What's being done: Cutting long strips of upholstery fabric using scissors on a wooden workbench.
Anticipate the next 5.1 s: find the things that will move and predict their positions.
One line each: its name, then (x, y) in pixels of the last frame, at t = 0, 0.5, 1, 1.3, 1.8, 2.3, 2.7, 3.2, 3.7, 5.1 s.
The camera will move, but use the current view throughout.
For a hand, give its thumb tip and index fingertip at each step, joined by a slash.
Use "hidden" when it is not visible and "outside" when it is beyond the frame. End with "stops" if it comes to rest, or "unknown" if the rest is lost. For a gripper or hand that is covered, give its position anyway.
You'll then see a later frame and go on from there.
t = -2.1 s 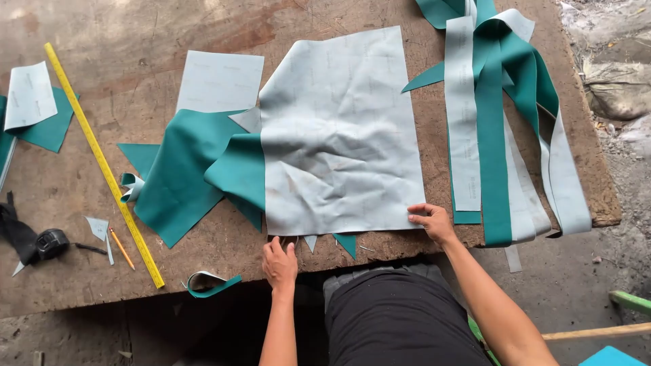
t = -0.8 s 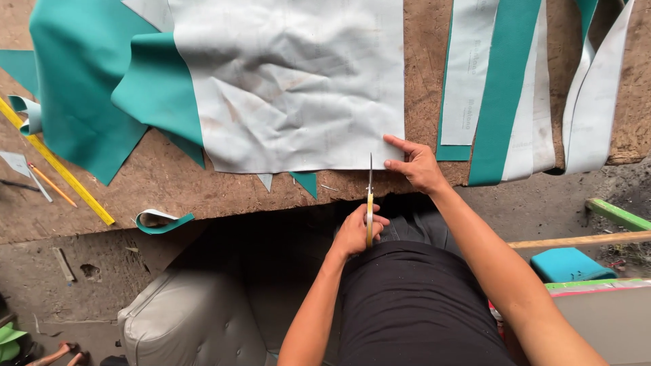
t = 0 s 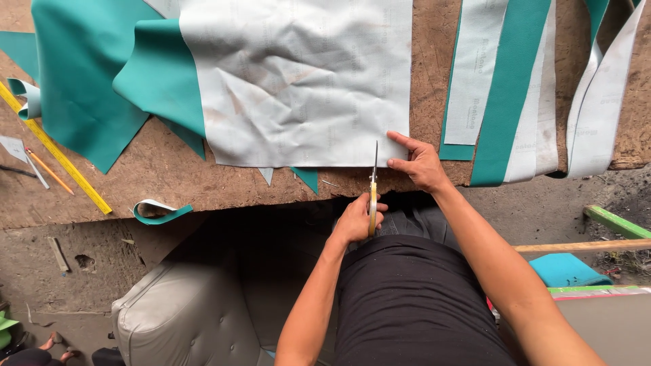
gold-handled scissors: (373, 189) (374, 182) (374, 175) (372, 173) (375, 163) (377, 154) (378, 147) (378, 158) (378, 145) (380, 125)
large pale grey fabric sheet: (303, 83) (303, 75) (302, 66) (299, 60) (302, 54) (302, 47) (304, 38) (304, 58) (301, 53) (310, 40)
left hand: (378, 219)/(379, 199) (379, 211)/(380, 194) (383, 203)/(382, 190) (382, 204)/(382, 191) (384, 193)/(383, 182) (388, 183)/(386, 174) (388, 176)/(386, 163) (385, 187)/(386, 173) (387, 176)/(385, 166) (390, 157)/(388, 151)
right hand: (388, 164)/(393, 133) (387, 167)/(392, 133) (388, 168)/(392, 134) (386, 151)/(391, 123) (388, 153)/(396, 115) (392, 152)/(401, 111) (394, 133)/(402, 94) (397, 132)/(402, 94) (396, 131)/(403, 88) (399, 137)/(407, 94)

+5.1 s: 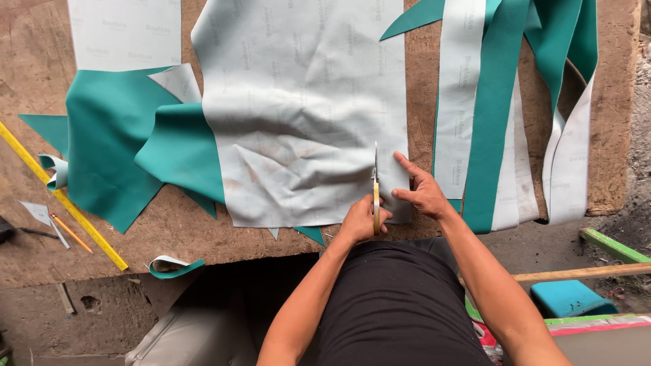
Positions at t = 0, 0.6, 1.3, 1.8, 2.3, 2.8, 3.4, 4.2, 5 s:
gold-handled scissors: (375, 186) (376, 172) (379, 166) (380, 163) (381, 155) (382, 151) (386, 136) (391, 114) (367, 163)
left hand: (386, 217)/(384, 208) (385, 202)/(380, 200) (393, 198)/(382, 194) (389, 193)/(381, 192) (393, 184)/(384, 183) (390, 182)/(389, 183) (393, 167)/(386, 167) (396, 146)/(394, 149) (364, 198)/(361, 200)
right hand: (394, 193)/(398, 154) (394, 197)/(398, 158) (394, 202)/(397, 163) (399, 208)/(401, 169) (400, 212)/(402, 173) (400, 219)/(405, 179) (399, 224)/(406, 184) (403, 225)/(410, 186) (414, 199)/(429, 172)

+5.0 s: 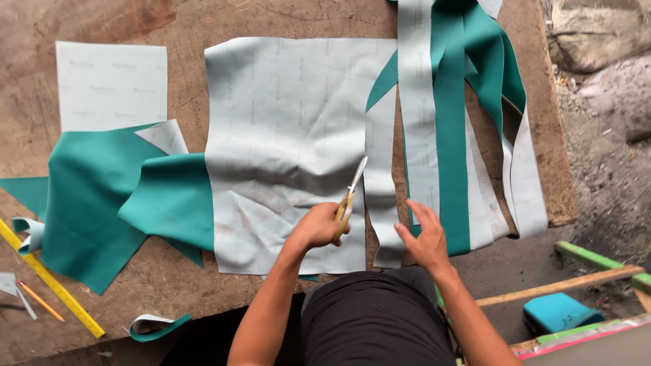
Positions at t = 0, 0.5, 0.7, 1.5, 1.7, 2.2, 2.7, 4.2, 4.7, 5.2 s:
gold-handled scissors: (349, 196) (259, 177) (256, 207) (346, 215) (342, 209) (340, 205) (343, 200) (340, 170) (337, 161) (334, 152)
large pale grey fabric sheet: (289, 155) (279, 171) (270, 194) (276, 198) stops
left hand: (349, 229)/(347, 232) (265, 194)/(246, 183) (263, 227)/(244, 218) (362, 236)/(362, 232) (359, 229)/(362, 226) (356, 226)/(358, 221) (359, 219)/(359, 214) (355, 192)/(354, 187) (353, 184)/(351, 180) (349, 175)/(347, 171)
right hand: (396, 227)/(406, 200) (353, 196)/(359, 167) (347, 217)/(354, 191) (362, 210)/(361, 189) (360, 242)/(355, 220) (363, 235)/(359, 219) (366, 234)/(366, 224) stops

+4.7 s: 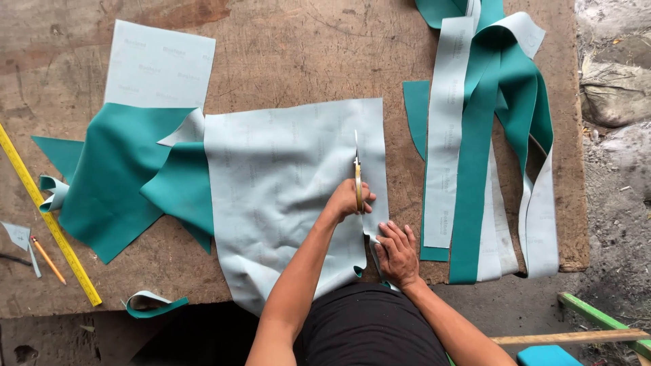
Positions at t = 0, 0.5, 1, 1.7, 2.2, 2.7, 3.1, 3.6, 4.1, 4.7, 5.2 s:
gold-handled scissors: (357, 170) (356, 161) (355, 152) (354, 140) (354, 128) (319, 172) (259, 267) (247, 309) (239, 295) (326, 190) (288, 68)
large pale grey fabric sheet: (291, 198) (289, 198) (288, 195) (286, 194) (284, 193) (289, 199) (289, 199) (293, 201) (306, 206) (315, 199) (296, 116)
long teal and grey fabric strip: hidden hidden hidden (369, 178) (370, 183) (374, 182) (442, 146) (471, 135) stops
left hand: (370, 194)/(368, 191) (367, 185)/(365, 182) (365, 176)/(364, 174) (364, 164)/(364, 164) (363, 152)/(366, 157) (335, 194)/(334, 185) (282, 284)/(279, 271) (269, 305)/(262, 311) (260, 302)/(250, 309) (321, 204)/(304, 185) (297, 90)/(278, 81)
right hand: (375, 244)/(376, 237) (374, 243)/(376, 236) (374, 244)/(376, 236) (375, 244)/(376, 236) (375, 243)/(377, 236) (375, 241)/(378, 234) (474, 173)/(482, 172) (368, 289)/(377, 287) (387, 277)/(397, 280) (389, 265)/(383, 249) (364, 209)/(375, 179)

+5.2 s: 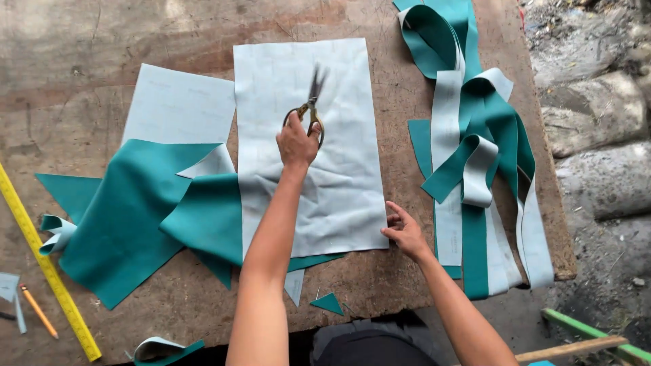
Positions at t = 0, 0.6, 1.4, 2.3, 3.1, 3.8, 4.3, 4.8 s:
gold-handled scissors: (310, 106) (361, 284) (385, 267) (389, 265) (390, 264) (390, 266) (391, 259) (394, 263)
large pale grey fabric sheet: (309, 148) (308, 153) (321, 174) (322, 185) (324, 195) (324, 195) (324, 188) (325, 183)
left hand: (318, 125)/(300, 117) (381, 307)/(372, 298) (407, 295)/(393, 280) (406, 292)/(395, 278) (407, 290)/(397, 278) (407, 289)/(398, 280) (409, 284)/(398, 275) (413, 287)/(403, 280)
right hand: (383, 231)/(389, 203) (374, 240)/(374, 219) (385, 241)/(388, 218) (386, 244)/(395, 214) (387, 244)/(399, 212) (390, 239)/(397, 214) (391, 244)/(398, 219) (394, 246)/(401, 221)

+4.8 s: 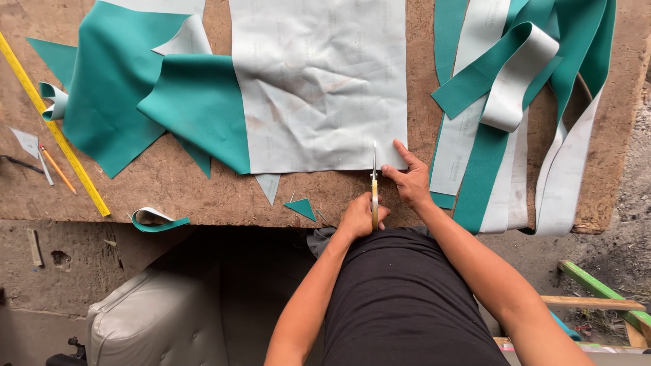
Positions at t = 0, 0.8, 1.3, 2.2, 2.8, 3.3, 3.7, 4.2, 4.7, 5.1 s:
gold-handled scissors: (374, 185) (378, 182) (380, 172) (383, 164) (390, 157) (391, 156) (392, 148) (395, 137) (396, 127) (396, 120)
large pale grey fabric sheet: (322, 85) (329, 83) (328, 78) (332, 77) (339, 77) (340, 78) (341, 77) (343, 75) (343, 70) (343, 67)
left hand: (386, 213)/(381, 204) (390, 213)/(384, 209) (393, 204)/(389, 199) (396, 196)/(387, 194) (398, 187)/(388, 187) (403, 184)/(391, 184) (401, 179)/(392, 178) (406, 168)/(398, 169) (406, 157)/(399, 159) (404, 149)/(400, 151)
right hand: (384, 167)/(398, 141) (386, 181)/(398, 154) (389, 177)/(397, 156) (396, 183)/(404, 160) (403, 189)/(411, 165) (403, 194)/(410, 171) (405, 195)/(412, 171) (407, 197)/(413, 174) stops

